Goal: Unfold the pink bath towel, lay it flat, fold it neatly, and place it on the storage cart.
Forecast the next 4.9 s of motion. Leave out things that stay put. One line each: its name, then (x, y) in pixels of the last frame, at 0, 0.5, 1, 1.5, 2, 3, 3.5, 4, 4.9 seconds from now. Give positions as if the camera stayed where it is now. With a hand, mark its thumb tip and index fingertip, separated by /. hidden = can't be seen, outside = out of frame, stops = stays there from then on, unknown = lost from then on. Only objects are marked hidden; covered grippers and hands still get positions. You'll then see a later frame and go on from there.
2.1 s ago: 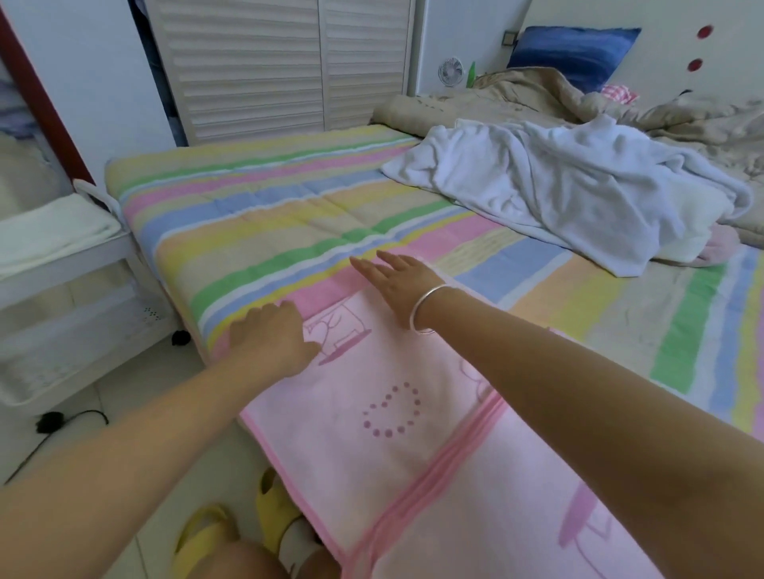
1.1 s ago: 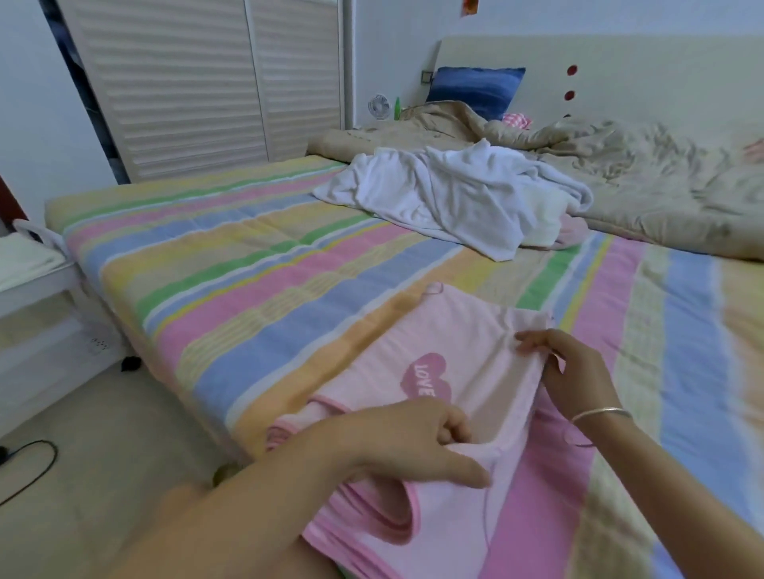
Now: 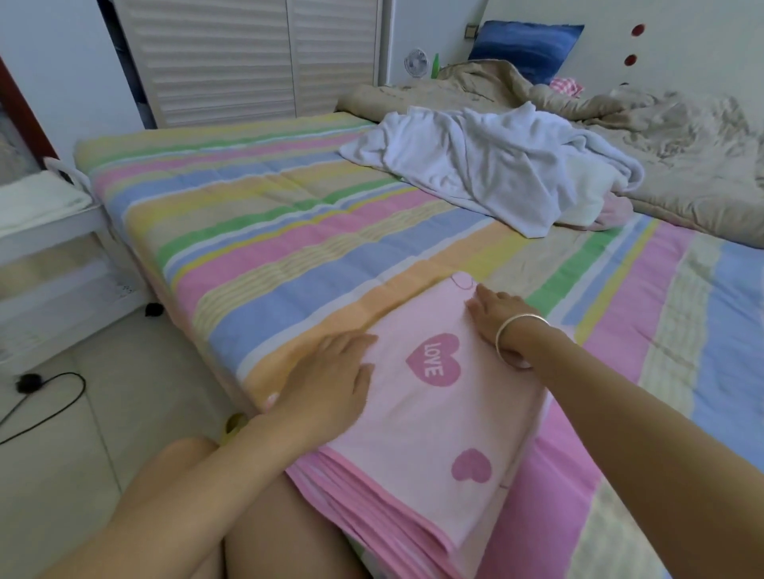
pink bath towel with hearts: (424, 412) (409, 375) (398, 350) (251, 296) (5, 251) outside outside outside outside
left hand: (382, 362)/(375, 329) (336, 292)/(327, 272) (319, 325)/(275, 334) (218, 255)/(228, 266) outside outside outside outside outside
right hand: (471, 300)/(483, 288) (490, 314)/(520, 312) (486, 335)/(504, 337) (245, 255)/(269, 238) (2, 228)/(22, 216) (36, 164)/(46, 157) (54, 184)/(52, 174) (47, 182)/(48, 173) (16, 180)/(37, 167)

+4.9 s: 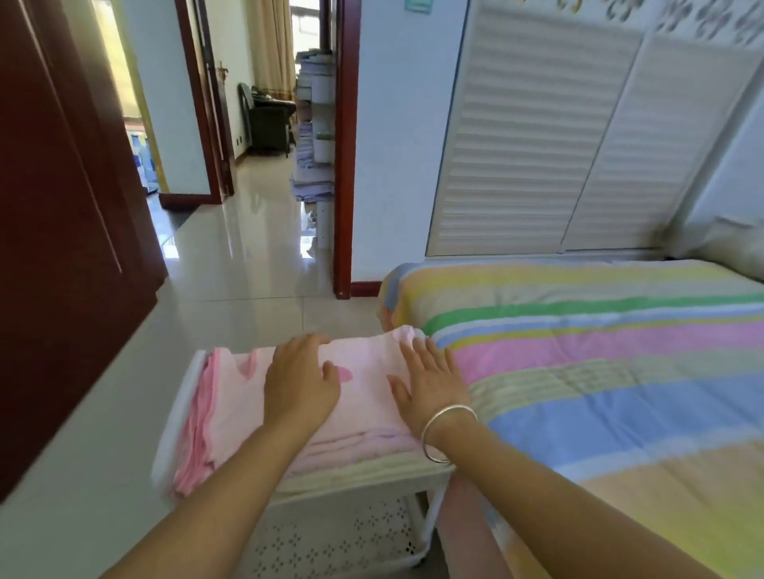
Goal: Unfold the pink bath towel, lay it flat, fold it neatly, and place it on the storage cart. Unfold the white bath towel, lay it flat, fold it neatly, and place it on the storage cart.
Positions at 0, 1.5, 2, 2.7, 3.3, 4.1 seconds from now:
left hand: (326, 359)/(328, 335) outside unknown

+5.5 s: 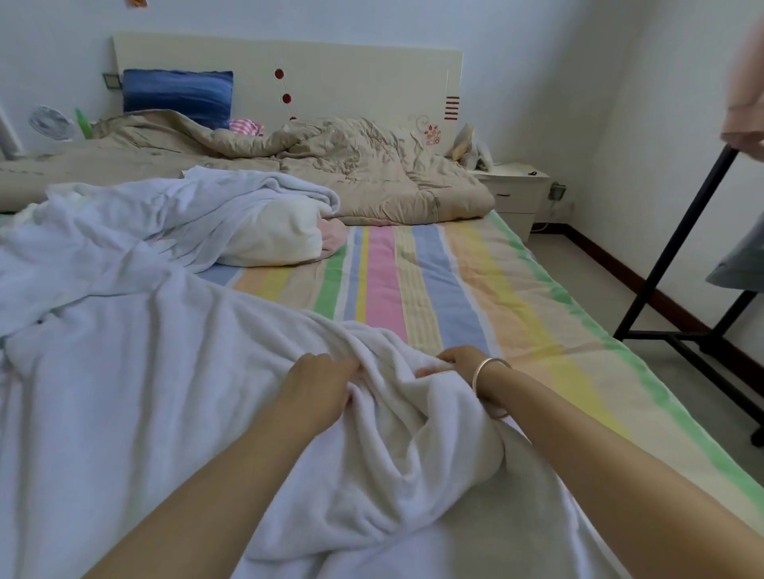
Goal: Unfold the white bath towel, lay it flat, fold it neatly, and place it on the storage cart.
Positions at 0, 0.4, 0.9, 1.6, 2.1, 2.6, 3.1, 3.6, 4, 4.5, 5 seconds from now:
white bath towel: (227, 400) (310, 460) (322, 466) (337, 472) (354, 337) (339, 345) (322, 412) (276, 502) outside outside outside
left hand: (343, 378)/(355, 358) (251, 394)/(261, 393) (333, 381)/(359, 363) (334, 399)/(325, 404) (337, 225)/(325, 238) (324, 310)/(341, 284) (388, 478)/(401, 477) outside outside outside outside
right hand: (414, 372)/(430, 365) (594, 396)/(605, 396) (503, 363)/(483, 356) (578, 385)/(574, 384) (519, 263)/(513, 261) (427, 314)/(440, 298) (509, 433)/(494, 401) (693, 504)/(688, 489) (760, 538)/(753, 533) outside outside

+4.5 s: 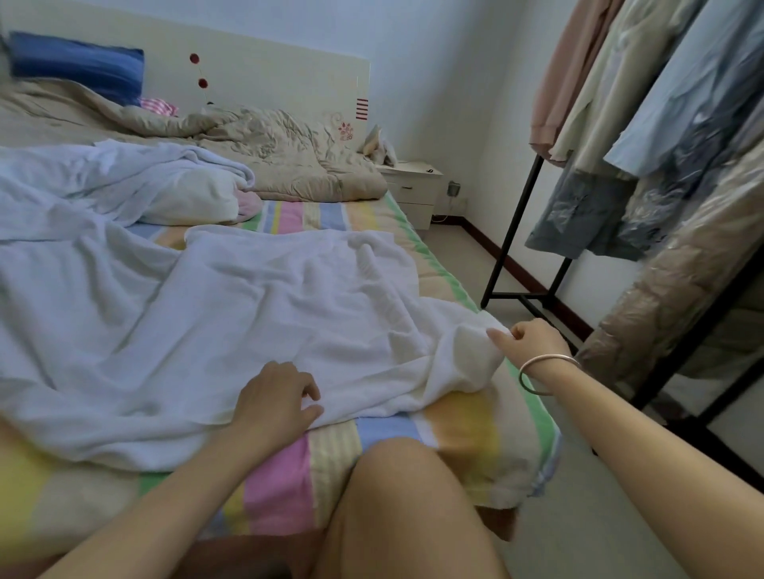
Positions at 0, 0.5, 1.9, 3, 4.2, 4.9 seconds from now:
white bath towel: (221, 328) (241, 341) (337, 354) (299, 335) (290, 318) (321, 275)
left hand: (324, 395)/(320, 381) (323, 429)/(320, 423) (311, 281)/(307, 281) (306, 400)/(286, 364) (350, 299)/(351, 291) (297, 240)/(294, 231)
right hand: (493, 329)/(517, 354) (535, 409)/(543, 411) (428, 273)/(427, 273) (408, 391)/(389, 356) (382, 314)/(369, 307) (383, 235)/(391, 240)

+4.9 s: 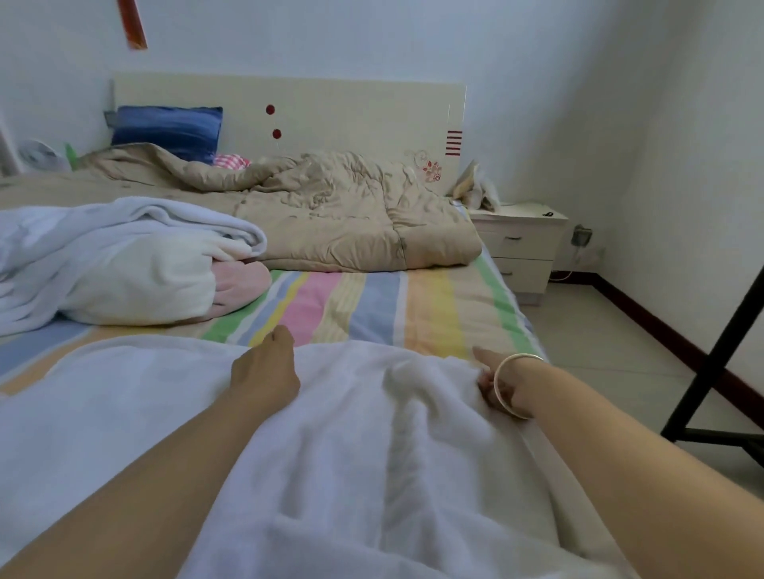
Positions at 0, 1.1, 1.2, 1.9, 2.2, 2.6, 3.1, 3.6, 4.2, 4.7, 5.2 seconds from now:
white bath towel: (310, 460) (349, 411) (351, 418) (252, 460) outside outside outside outside outside outside outside
left hand: (284, 362)/(286, 341) (349, 330)/(335, 305) (350, 331)/(343, 306) (221, 487)/(247, 415) outside/(172, 474) outside unknown
right hand: (465, 354)/(481, 375) (495, 310)/(511, 305) (486, 308)/(507, 288) (319, 431)/(339, 390) outside/(251, 486) outside unknown

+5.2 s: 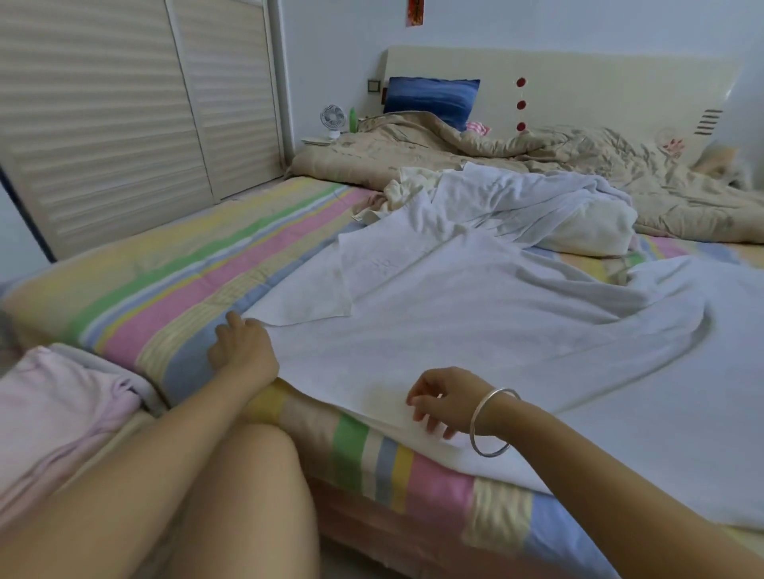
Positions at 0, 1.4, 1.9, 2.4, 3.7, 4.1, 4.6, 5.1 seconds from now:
white bath towel: (501, 340) (346, 285) (330, 306) (288, 292) (310, 294) (360, 316) (460, 338) (547, 357)
left hand: (258, 356)/(249, 335) (142, 300)/(130, 290) (194, 294)/(174, 298) (164, 273)/(145, 283) (118, 310)/(99, 306) (351, 343)/(359, 317) (545, 521)/(554, 501) (647, 515)/(619, 517)
right hand: (415, 399)/(410, 406) (268, 255)/(267, 261) (312, 259)/(313, 256) (274, 202)/(277, 204) (107, 359)/(124, 358) (353, 373)/(392, 347) (693, 542)/(674, 479) outside

